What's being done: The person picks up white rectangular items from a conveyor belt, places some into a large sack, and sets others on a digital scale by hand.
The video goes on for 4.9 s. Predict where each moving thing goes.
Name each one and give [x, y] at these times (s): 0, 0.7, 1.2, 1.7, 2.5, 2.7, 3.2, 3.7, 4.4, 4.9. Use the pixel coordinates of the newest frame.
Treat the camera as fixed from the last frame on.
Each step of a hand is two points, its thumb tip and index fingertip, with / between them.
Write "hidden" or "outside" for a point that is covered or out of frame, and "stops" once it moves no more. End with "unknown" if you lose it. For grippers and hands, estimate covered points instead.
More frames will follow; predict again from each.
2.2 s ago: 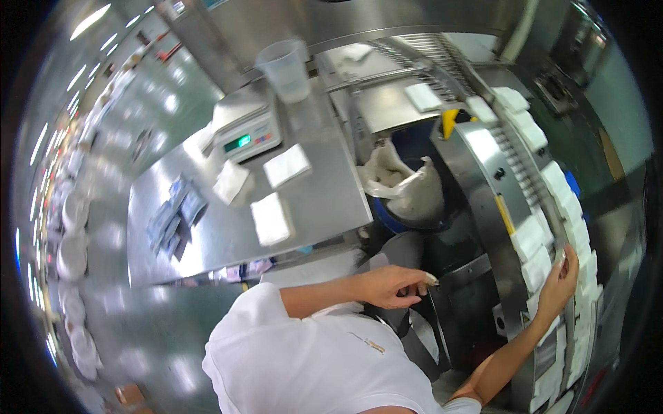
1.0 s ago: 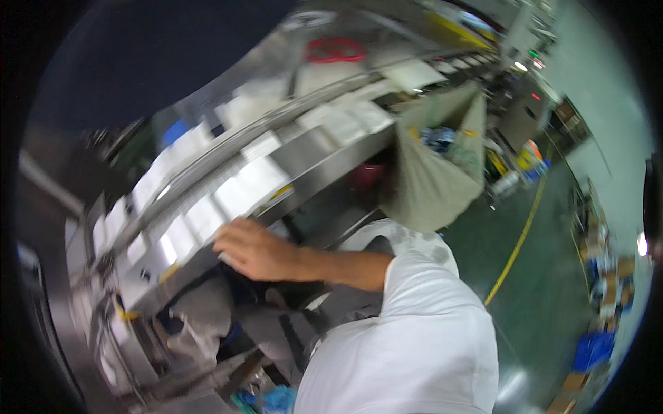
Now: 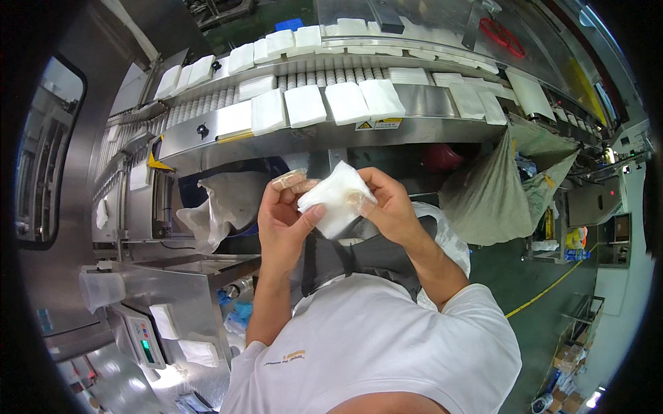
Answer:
white folded wipe stack: [337, 200] [345, 198] [366, 219] [380, 197] [345, 213] [325, 213] [278, 229] [123, 345] [127, 340] [129, 344]
left hand: [325, 210]/[302, 179] [333, 202]/[317, 180] [314, 180]/[333, 170] [367, 200]/[361, 179] [346, 219]/[320, 191] [317, 224]/[299, 200] [276, 239]/[251, 216] [133, 359]/[127, 356] [120, 342]/[131, 342] [121, 347]/[132, 349]
right hand: [352, 207]/[345, 179] [355, 197]/[356, 187] [377, 211]/[382, 197] [393, 192]/[400, 184] [365, 215]/[364, 197] [344, 208]/[343, 192] [307, 226]/[295, 206] [305, 240]/[294, 230] [336, 223]/[329, 211] [332, 224]/[327, 213]

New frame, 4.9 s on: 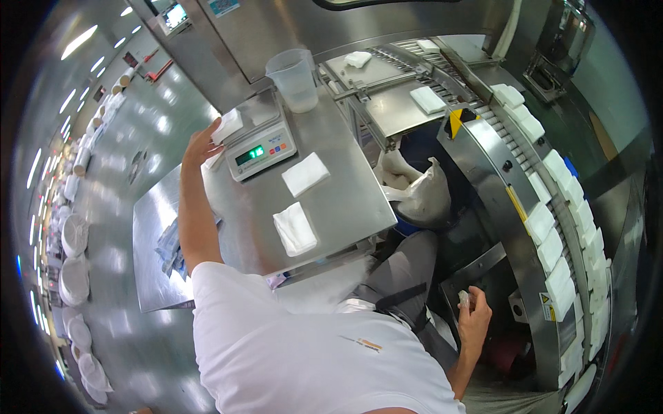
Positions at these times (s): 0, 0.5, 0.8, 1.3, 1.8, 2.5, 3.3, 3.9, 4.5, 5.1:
white folded wipe stack: [227, 126] [345, 194] [488, 283] [552, 328] [567, 309] hidden hidden hidden hidden hidden
bunch of white folded wipes: hidden hidden hidden hidden hidden hidden [463, 101] [483, 116] [440, 88] [439, 78]
left hand: [220, 117]/[219, 130] [265, 114]/[248, 89] [478, 269]/[498, 230] [551, 318]/[572, 288] [549, 302]/[560, 296] [431, 72]/[426, 59] [431, 84]/[424, 67] [443, 74]/[431, 58] [428, 71]/[427, 65] [430, 68]/[431, 63]
right hand: [467, 299]/[472, 290] [470, 271]/[474, 267] [517, 278]/[486, 249] [539, 327]/[544, 320] [565, 314]/[565, 320] [535, 148]/[536, 132] [489, 136]/[489, 133] [486, 101]/[487, 100] [440, 65]/[439, 69] [440, 58]/[439, 61]

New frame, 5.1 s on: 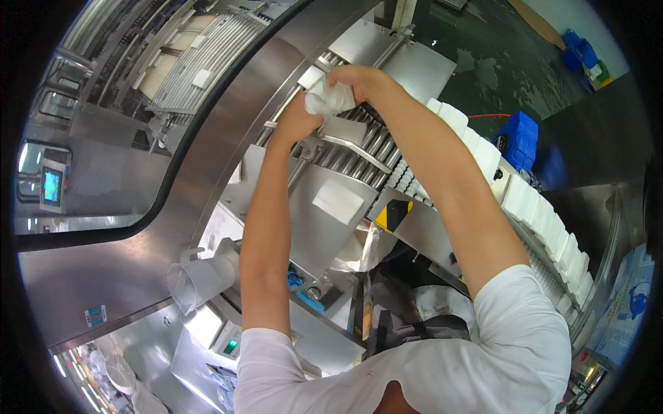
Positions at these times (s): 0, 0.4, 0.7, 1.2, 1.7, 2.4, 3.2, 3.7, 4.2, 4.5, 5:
bunch of white folded wipes: [331, 97] [379, 108] [425, 240] [486, 328] [493, 338] [471, 320] [476, 322] [476, 332] [472, 340] [472, 343] [485, 332]
crumpled white wipe stack: hidden [327, 112] [445, 226] [491, 354] [499, 370] [308, 342] [312, 356] [316, 365] stops
left hand: [316, 123]/[313, 106] [324, 126]/[320, 102] [423, 214]/[423, 171] [486, 351]/[492, 328] [496, 375]/[504, 349] [313, 331]/[301, 317] [485, 353]/[489, 340] [475, 357]/[478, 349] [481, 367]/[485, 358] [485, 368]/[483, 362] [492, 366]/[500, 347]
right hand: [322, 91]/[322, 91] [373, 113]/[363, 107] [467, 274]/[450, 258] [501, 351]/[510, 336] [511, 351]/[512, 345] [492, 341]/[492, 327] [497, 351]/[503, 341] [499, 353]/[494, 340] [490, 369]/[500, 356] [491, 370]/[499, 356] [503, 357]/[505, 348]

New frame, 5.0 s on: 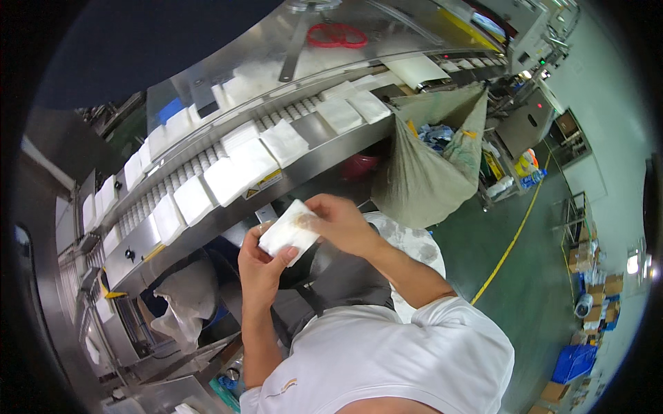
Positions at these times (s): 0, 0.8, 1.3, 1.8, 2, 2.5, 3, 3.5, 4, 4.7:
bunch of white folded wipes: [291, 232] [302, 144] hidden hidden hidden hidden hidden hidden hidden hidden
left hand: [297, 247]/[278, 225] [287, 255]/[264, 225] [289, 283]/[271, 263] [295, 290]/[280, 270] [299, 290]/[285, 272] [292, 292]/[271, 280] [260, 304]/[237, 312] [259, 302]/[237, 308] [250, 302]/[230, 305] [270, 330]/[249, 322]
right hand: [303, 220]/[301, 212] [314, 134]/[308, 134] [282, 103]/[288, 100] [336, 129]/[334, 117] [336, 159]/[333, 146] [319, 154]/[311, 141] [309, 157]/[307, 144] [321, 178]/[330, 156] [343, 190]/[345, 174] [332, 218]/[334, 203]

